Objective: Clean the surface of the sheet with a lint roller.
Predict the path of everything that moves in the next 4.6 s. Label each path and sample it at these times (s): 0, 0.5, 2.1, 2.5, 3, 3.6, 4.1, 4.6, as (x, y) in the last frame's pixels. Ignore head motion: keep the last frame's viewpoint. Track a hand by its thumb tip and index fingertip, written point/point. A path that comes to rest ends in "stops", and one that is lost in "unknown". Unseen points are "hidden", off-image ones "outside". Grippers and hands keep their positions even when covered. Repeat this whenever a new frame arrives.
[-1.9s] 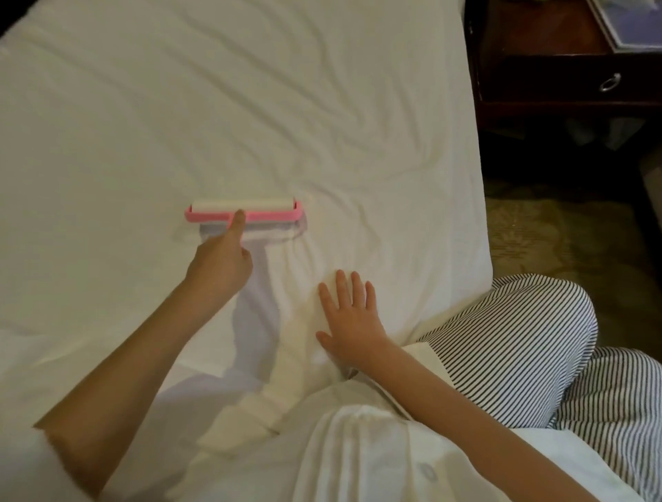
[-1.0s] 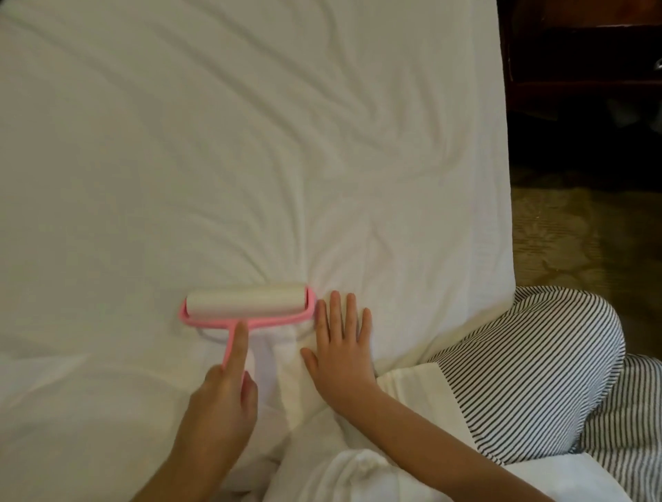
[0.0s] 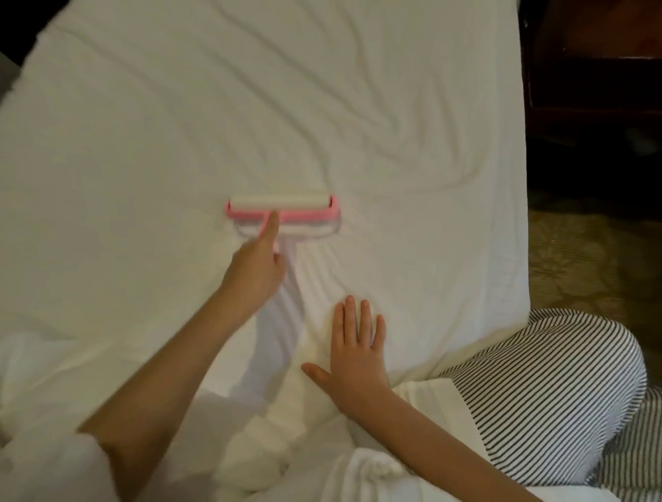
pink lint roller: (282, 209) (288, 172) (387, 347) (390, 357) (457, 423) (472, 422) (268, 272) (246, 254)
left hand: (277, 250)/(271, 204) (288, 211)/(281, 166) (422, 407)/(376, 352) (429, 420)/(382, 361) (496, 491)/(436, 421) (534, 477)/(456, 435) (313, 295)/(264, 274) (284, 277)/(238, 258)
right hand: (303, 370)/(346, 313) (299, 271)/(336, 238) (472, 330)/(422, 276) (509, 361)/(458, 308) (513, 298)/(521, 306) (514, 297)/(518, 306) (407, 247)/(384, 230) (357, 221)/(312, 198)

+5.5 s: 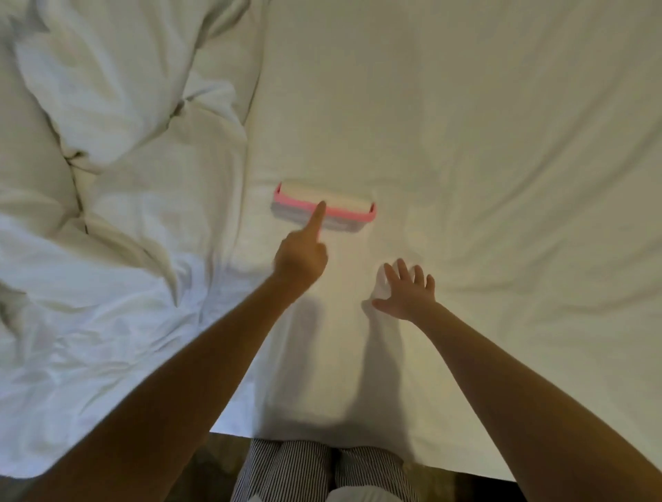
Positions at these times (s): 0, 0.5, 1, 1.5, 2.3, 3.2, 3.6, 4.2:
pink lint roller: (325, 204) (300, 129) (302, 167) (300, 256) (294, 274) (374, 267) (397, 165) (403, 166)
left hand: (315, 243)/(318, 198) (299, 167)/(295, 124) (293, 203)/(296, 163) (294, 291)/(298, 252) (295, 297)/(291, 261) (375, 289)/(368, 259) (388, 198)/(390, 168) (399, 200)/(401, 167)
right hand: (370, 298)/(386, 261) (350, 244)/(367, 196) (355, 257)/(369, 201) (355, 263)/(372, 215) (361, 316)/(383, 273) (426, 299)/(440, 262) (433, 293)/(453, 256) (435, 308)/(457, 277)

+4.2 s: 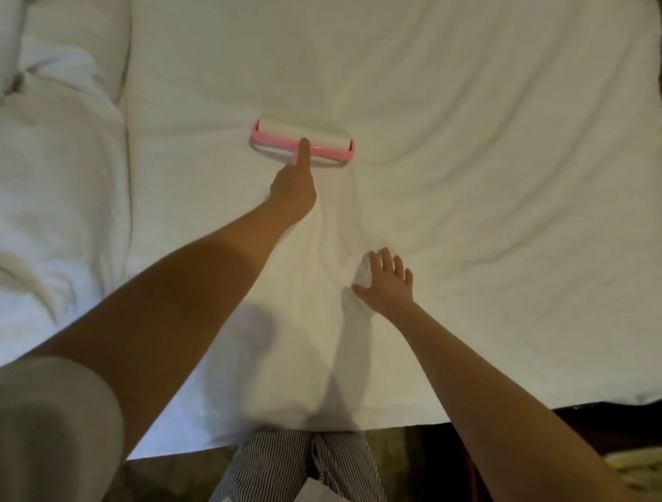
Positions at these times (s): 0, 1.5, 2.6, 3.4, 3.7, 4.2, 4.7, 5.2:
pink lint roller: (303, 142) (426, 121) (488, 211) (608, 160) (558, 214) (606, 209) (635, 186) (524, 274)
left hand: (303, 177)/(302, 143) (421, 149)/(416, 115) (467, 250)/(481, 206) (581, 188)/(603, 157) (529, 247)/(555, 210) (577, 231)/(607, 204) (606, 202)/(629, 182) (497, 292)/(519, 263)
right hand: (354, 283)/(372, 249) (465, 255)/(475, 229) (502, 280)/(534, 230) (548, 281)/(589, 232) (548, 281)/(588, 233) (572, 276)/(628, 242) (569, 276)/(622, 240) (525, 346)/(555, 295)

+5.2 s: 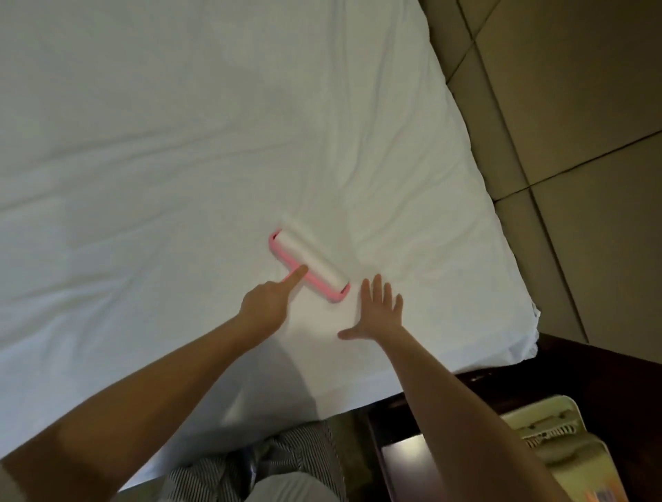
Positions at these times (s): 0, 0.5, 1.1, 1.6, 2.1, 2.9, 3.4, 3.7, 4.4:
pink lint roller: (309, 266) outside outside hidden hidden hidden hidden hidden hidden
left hand: (282, 290)/(304, 257) outside outside unknown
right hand: (337, 333)/(369, 276) (95, 374)/(135, 371) outside unknown

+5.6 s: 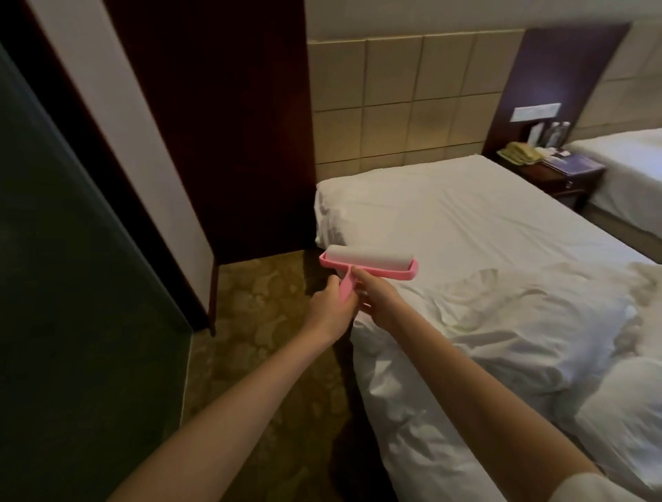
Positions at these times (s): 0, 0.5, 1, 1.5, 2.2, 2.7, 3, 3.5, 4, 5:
pink lint roller: (366, 265) (351, 176) (326, 157) (334, 156) (337, 182) (339, 186) (339, 184) (344, 184) (349, 183) (350, 188)
left hand: (353, 287)/(346, 293) (345, 182)/(340, 183) (324, 161)/(317, 164) (332, 158)/(328, 155) (336, 188)/(334, 182) (338, 191)/(336, 186) (338, 185)/(335, 182) (346, 187)/(342, 182) (350, 187)/(347, 183) (348, 197)/(346, 186)
right hand: (351, 268)/(346, 275) (343, 178)/(340, 187) (346, 162)/(345, 168) (348, 160)/(351, 157) (350, 195)/(359, 185) (353, 201)/(360, 189) (361, 201)/(370, 186) (364, 195)/(369, 183) stops

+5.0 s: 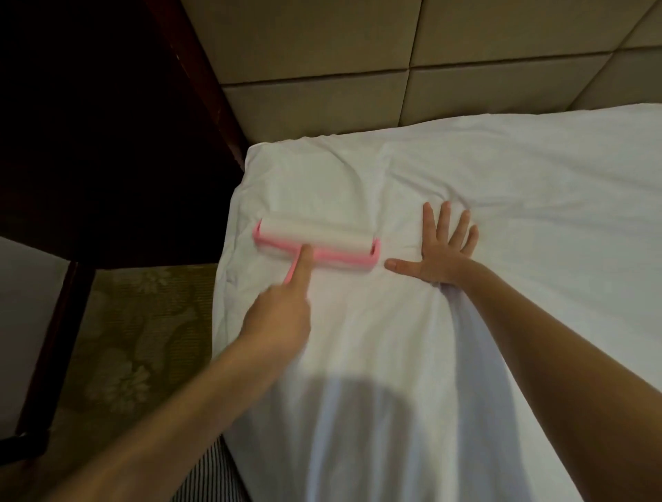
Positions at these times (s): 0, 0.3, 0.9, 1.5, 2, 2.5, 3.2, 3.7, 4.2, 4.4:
pink lint roller: (317, 243) (309, 264) (303, 316) (300, 337) (292, 306) (320, 190) (390, 168) (390, 158) (336, 187) (346, 186)
left hand: (295, 294)/(298, 234) (287, 307)/(295, 250) (271, 376)/(285, 301) (263, 401)/(279, 325) (262, 357)/(281, 296) (284, 228)/(323, 181) (346, 182)/(390, 164) (347, 159)/(393, 152) (285, 196)/(332, 171) (309, 198)/(351, 175)
right hand: (381, 265)/(425, 204) (395, 256)/(415, 222) (388, 279)/(402, 245) (389, 280)/(402, 245) (401, 284)/(433, 258) (427, 289)/(485, 276) (365, 262)/(442, 274) (369, 250)/(445, 271) (354, 273)/(433, 282) (332, 282)/(409, 290)

